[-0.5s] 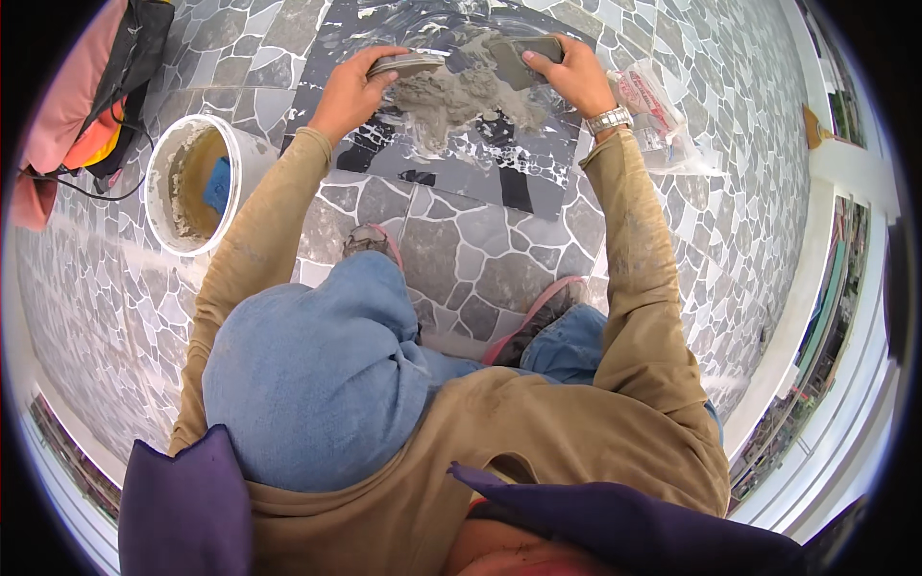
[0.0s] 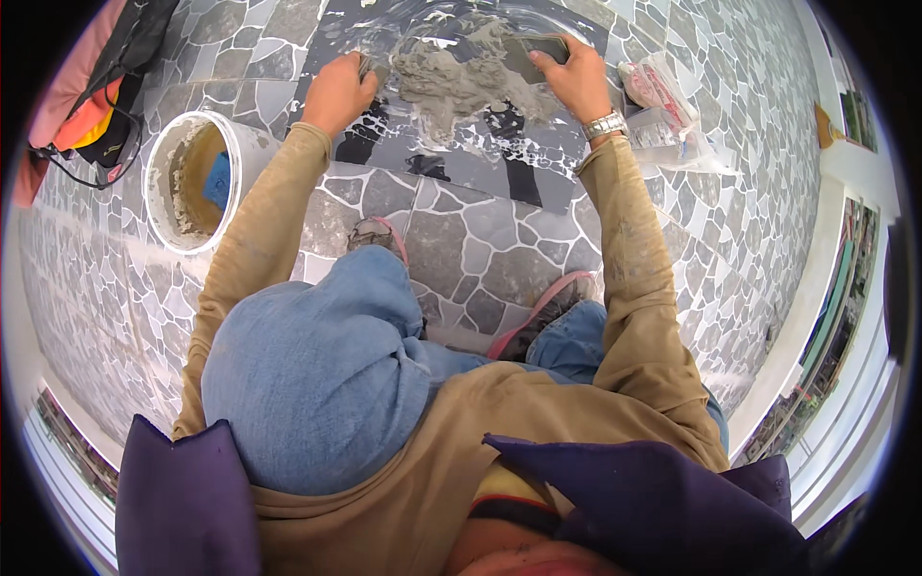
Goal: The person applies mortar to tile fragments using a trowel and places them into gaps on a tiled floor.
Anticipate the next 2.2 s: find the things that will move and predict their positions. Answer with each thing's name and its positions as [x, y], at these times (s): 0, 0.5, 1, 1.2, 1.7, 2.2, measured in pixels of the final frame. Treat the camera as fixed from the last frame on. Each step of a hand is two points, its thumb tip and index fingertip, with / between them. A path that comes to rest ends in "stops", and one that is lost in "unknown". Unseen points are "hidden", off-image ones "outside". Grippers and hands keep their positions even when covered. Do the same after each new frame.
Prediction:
mortar-coated grey scraper: [369, 66] [364, 73] [373, 126] [403, 155] [415, 171] [418, 175]
dark-handled grey scraper: [533, 56] [584, 46] [548, 36] [535, 58] [545, 13] outside
left hand: [370, 71]/[359, 63] [351, 62]/[352, 64] [344, 126]/[355, 122] [375, 164]/[386, 153] [388, 173]/[400, 158] [390, 176]/[400, 160]
right hand: [533, 53]/[542, 41] [575, 40]/[589, 37] [555, 44]/[550, 26] [548, 63]/[542, 44] [539, 22]/[534, 7] [467, 12]/[466, 4]

